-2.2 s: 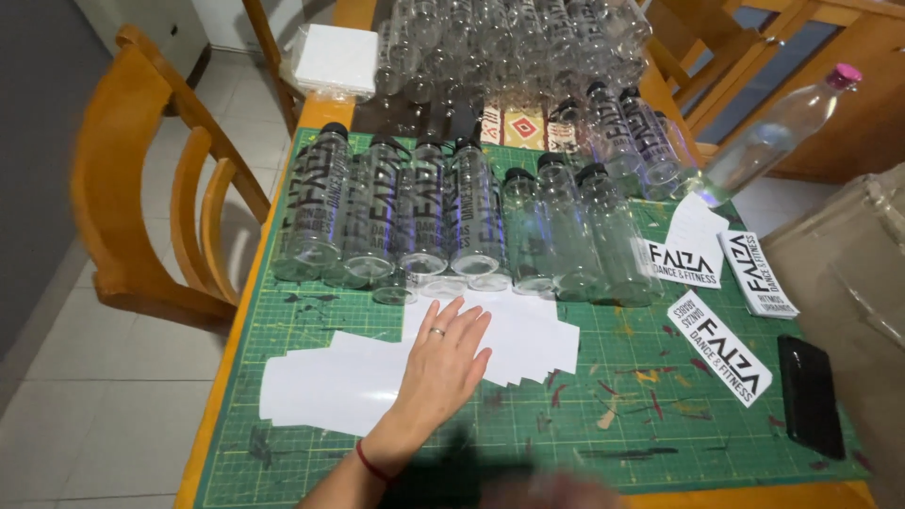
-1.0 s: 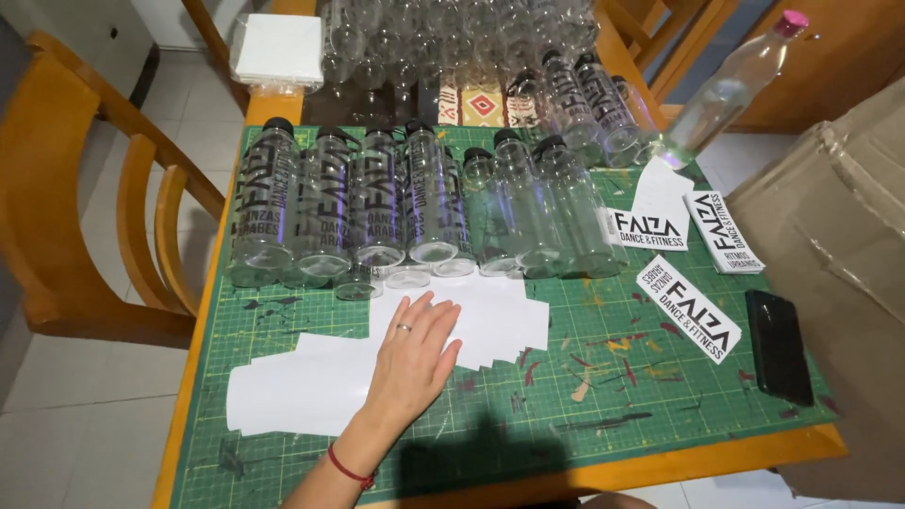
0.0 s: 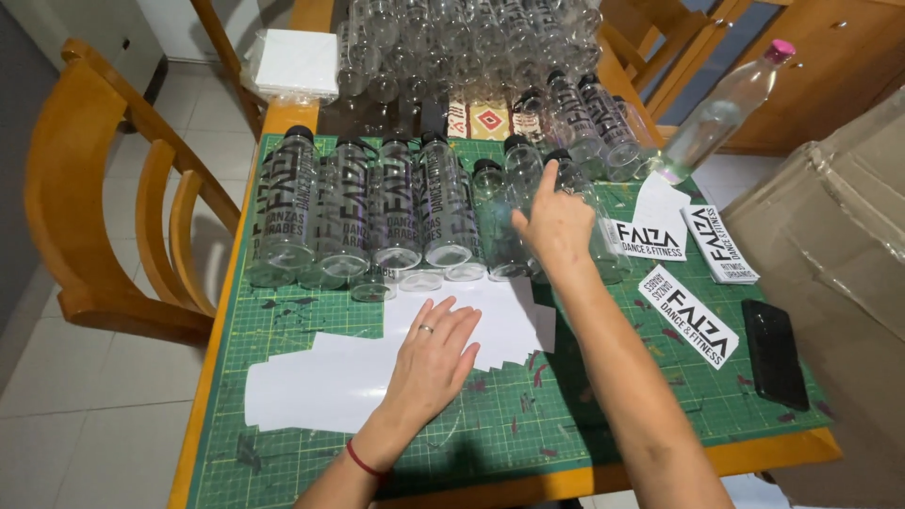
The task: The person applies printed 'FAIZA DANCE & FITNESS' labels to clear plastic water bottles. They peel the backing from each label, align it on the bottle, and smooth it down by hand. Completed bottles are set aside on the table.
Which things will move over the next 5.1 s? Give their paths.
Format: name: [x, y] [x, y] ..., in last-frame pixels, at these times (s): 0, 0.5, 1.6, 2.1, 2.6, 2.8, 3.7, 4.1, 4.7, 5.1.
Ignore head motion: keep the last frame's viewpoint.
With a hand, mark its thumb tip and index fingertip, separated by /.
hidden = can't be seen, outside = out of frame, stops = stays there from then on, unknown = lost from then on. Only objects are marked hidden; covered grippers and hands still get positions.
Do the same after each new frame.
clear plastic bottle with black cap: [584, 212] [597, 339] [560, 390] [564, 383] [580, 390] stops
FAIZA Danzas Arabes printed label: [687, 315] [687, 315] [681, 308] [715, 340] [700, 422] [718, 417] [723, 416] [715, 412] stops
left hand: [476, 343]/[479, 314] [523, 429]/[505, 332] [498, 442]/[507, 366] [513, 433]/[507, 353] [632, 425]/[633, 397] [635, 410]/[636, 390] [656, 453]/[655, 410] [660, 453]/[658, 411] [669, 460]/[674, 417] [670, 464]/[670, 417]
right hand: [514, 213]/[556, 160] [564, 370]/[606, 308] [689, 337]/[692, 327] [738, 367]/[728, 348] [698, 459]/[683, 436] [689, 462]/[685, 444] [683, 429]/[694, 429] [684, 428]/[683, 423] [685, 429]/[686, 424] [690, 431]/[689, 430]

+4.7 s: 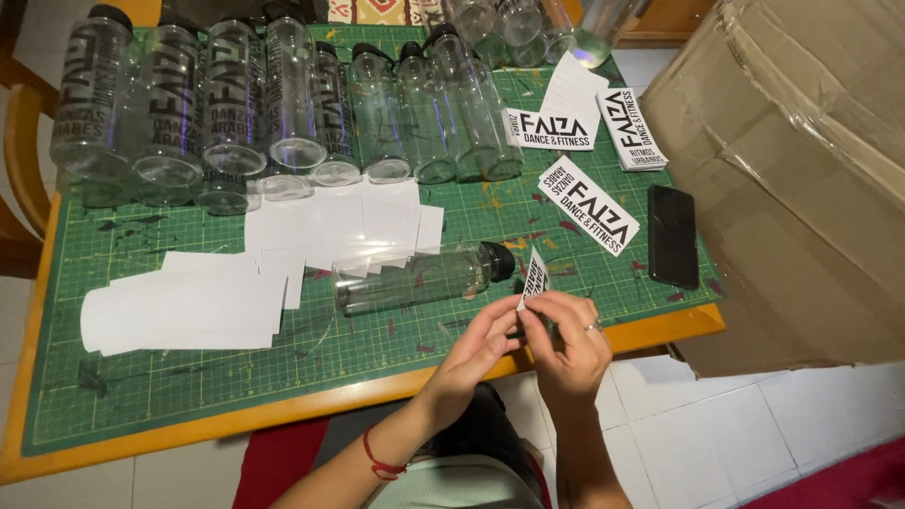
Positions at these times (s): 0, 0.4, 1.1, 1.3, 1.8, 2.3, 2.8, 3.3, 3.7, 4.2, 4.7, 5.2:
left hand: [501, 338]/[524, 299] [505, 342]/[523, 300] [507, 354]/[523, 307] stops

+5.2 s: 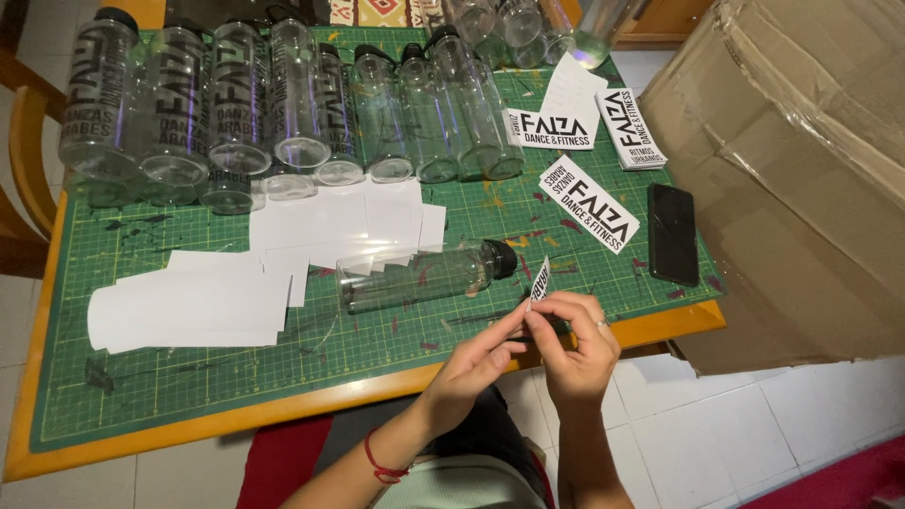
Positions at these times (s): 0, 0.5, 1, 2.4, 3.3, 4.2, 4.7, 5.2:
FAIZA Danzas Arabes printed label: [540, 283] [540, 283] [541, 283] [538, 290] [548, 302] [489, 347] [468, 346] [446, 357]
white label backing sheet: hidden hidden hidden hidden [339, 303] [192, 304] stops
left hand: [507, 351]/[528, 306] [505, 351]/[527, 306] [505, 351]/[527, 306] [507, 340]/[520, 320] [236, 327]/[234, 320] [458, 404]/[468, 343] [397, 356]/[414, 345] [360, 369]/[370, 348]
right hand: [534, 311]/[534, 307] [534, 314]/[535, 310] [534, 313]/[535, 309] [531, 320]/[528, 317] [625, 301]/[619, 284] [510, 411]/[496, 390] [524, 338]/[562, 292] [510, 342]/[511, 344]

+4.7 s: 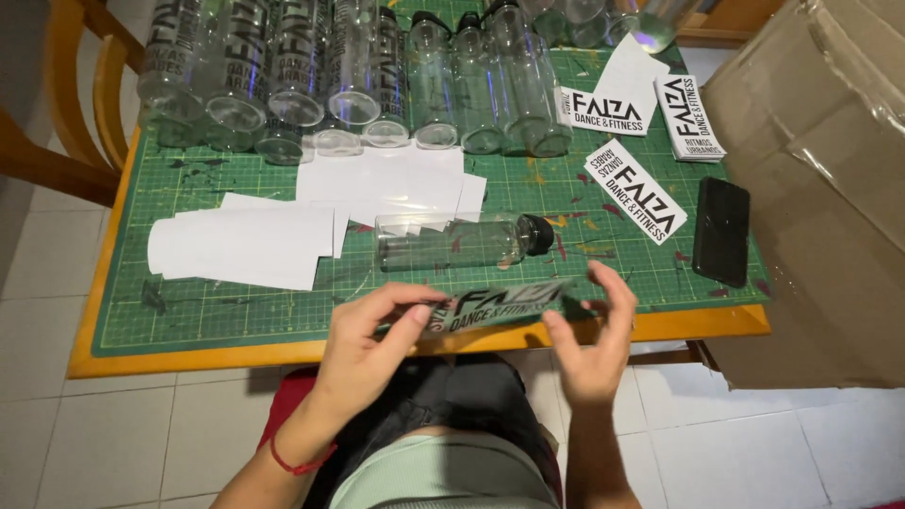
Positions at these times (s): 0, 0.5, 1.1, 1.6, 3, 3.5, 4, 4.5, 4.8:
FAIZA Danzas Arabes printed label: [495, 307] [471, 323] [462, 264] [456, 246] stops
left hand: [424, 308]/[442, 300] [387, 322]/[398, 303] [389, 259]/[381, 260] [388, 237]/[376, 244] stops
right hand: [551, 312]/[596, 269] [536, 319]/[536, 321] [526, 252]/[531, 257] [513, 233]/[523, 238] stops

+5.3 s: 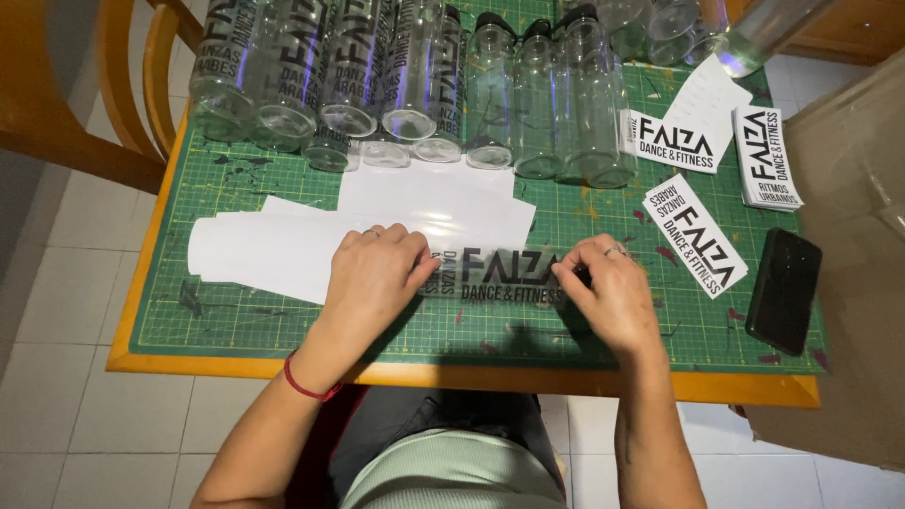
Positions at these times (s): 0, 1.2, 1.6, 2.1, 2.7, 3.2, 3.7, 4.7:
left hand: [431, 260]/[415, 268] [429, 262]/[409, 265] [392, 286]/[407, 234] [424, 298]/[428, 235] stops
right hand: [557, 270]/[568, 275] [557, 275]/[573, 266] [557, 276]/[579, 256] [455, 309]/[472, 271] [476, 313]/[494, 268] [523, 313]/[550, 273] [408, 316]/[431, 268] [437, 320]/[472, 263]

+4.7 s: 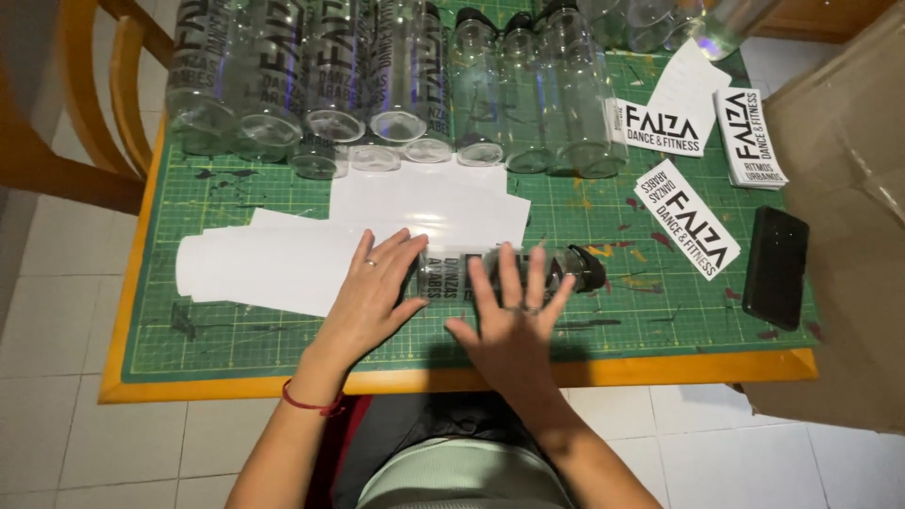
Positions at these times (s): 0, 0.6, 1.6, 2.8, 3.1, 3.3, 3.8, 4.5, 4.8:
left hand: [427, 306]/[427, 240] [426, 301]/[444, 249] [429, 303]/[435, 247] [481, 283]/[485, 236] [480, 292]/[483, 238] [477, 288]/[484, 239] [466, 315]/[483, 240] [456, 306]/[470, 244] [446, 315]/[458, 243]
right hand: [442, 322]/[474, 262] [451, 307]/[491, 253] [565, 272]/[587, 240] [474, 305]/[491, 234] [481, 272]/[492, 237] [478, 301]/[490, 234] [517, 304]/[515, 237] [529, 311]/[517, 242] [538, 314]/[520, 241]

